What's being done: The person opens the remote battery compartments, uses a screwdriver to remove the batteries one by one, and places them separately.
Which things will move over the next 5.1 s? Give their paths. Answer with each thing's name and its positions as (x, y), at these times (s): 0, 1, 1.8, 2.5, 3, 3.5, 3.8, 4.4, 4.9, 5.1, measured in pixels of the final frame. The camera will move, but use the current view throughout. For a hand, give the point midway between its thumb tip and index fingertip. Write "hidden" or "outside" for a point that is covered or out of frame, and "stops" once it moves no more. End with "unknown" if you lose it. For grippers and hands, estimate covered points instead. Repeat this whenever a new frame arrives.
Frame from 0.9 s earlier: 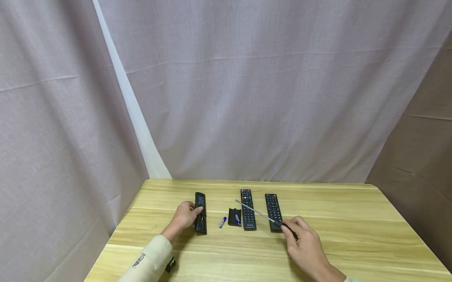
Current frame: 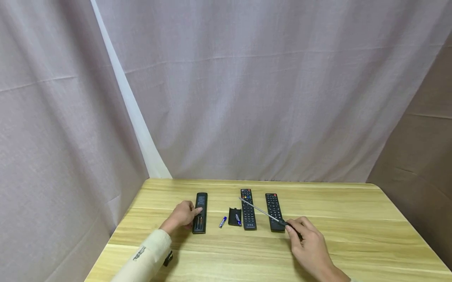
screwdriver with black and yellow handle: (278, 220) (295, 219) (316, 223) (313, 231) (319, 227) (335, 222) (335, 222) (335, 222) (322, 204) (322, 204)
left hand: (206, 211) (209, 211) (216, 219) (214, 219) (213, 219) (209, 218) (209, 218) (210, 217) (223, 215) (234, 210)
right hand: (292, 222) (311, 223) (330, 226) (325, 238) (330, 234) (344, 228) (345, 228) (341, 223) (328, 218) (326, 218)

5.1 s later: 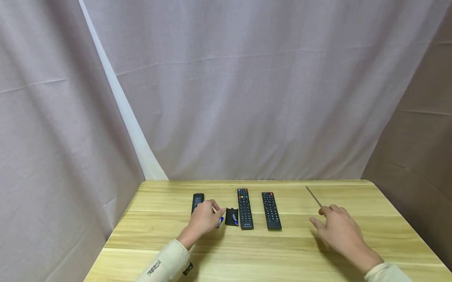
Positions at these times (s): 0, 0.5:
left hand: (230, 210) (250, 193)

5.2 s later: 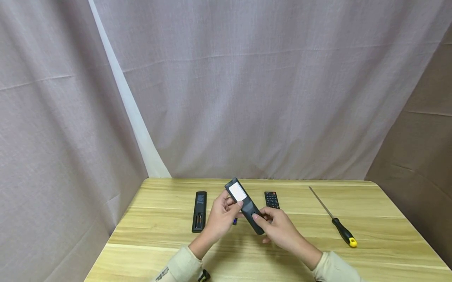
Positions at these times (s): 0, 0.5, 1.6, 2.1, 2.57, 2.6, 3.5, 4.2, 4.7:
black remote with white back label: (246, 206) (247, 206) (248, 209) (246, 207) (243, 206) (243, 206) (233, 207) (226, 208) (224, 209)
small black battery cover: (255, 221) (255, 221) (257, 223) (255, 222) (260, 221) (261, 221) (269, 222) (265, 222) (261, 222)
blue and silver battery: hidden hidden hidden hidden (252, 221) (252, 221) (242, 222) (236, 223) (234, 224)
left hand: (249, 194) (250, 196) (252, 198) (249, 197) (247, 197) (247, 196) (235, 197) (228, 201) (227, 201)
right hand: (260, 216) (260, 216) (261, 217) (259, 213) (263, 220) (263, 221) (275, 224) (272, 226) (270, 228)

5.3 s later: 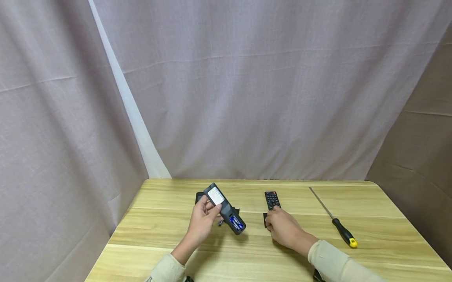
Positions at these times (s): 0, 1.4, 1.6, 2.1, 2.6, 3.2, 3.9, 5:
screwdriver with black and yellow handle: (333, 219) (333, 219) (333, 219) (333, 219) (334, 219) (331, 217) (329, 212) (316, 218)
black remote with white back label: (225, 208) (226, 209) (227, 209) (225, 207) (227, 206) (226, 207) (229, 200) (228, 184)
blue and silver battery: (234, 224) (236, 224) (236, 224) (234, 223) (236, 221) (236, 221) (238, 214) (242, 193)
left hand: (228, 201) (229, 201) (230, 200) (228, 198) (230, 197) (229, 197) (232, 191) (228, 177)
right hand: (277, 226) (297, 218) (310, 220) (330, 217) (344, 223) (345, 225) (336, 221) (308, 228)

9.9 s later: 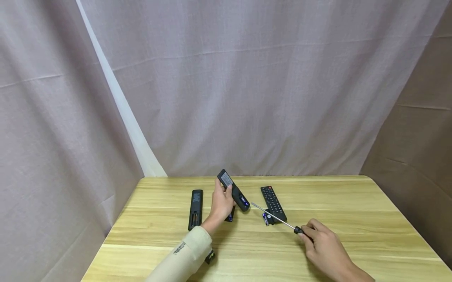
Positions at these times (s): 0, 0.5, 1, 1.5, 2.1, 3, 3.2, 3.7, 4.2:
screwdriver with black and yellow handle: (293, 228) (291, 228) (289, 224) (289, 223) stops
left hand: (237, 181) (235, 182) (234, 181) (234, 181) (233, 181) stops
right hand: (305, 231) (303, 230) (301, 227) (302, 225) stops

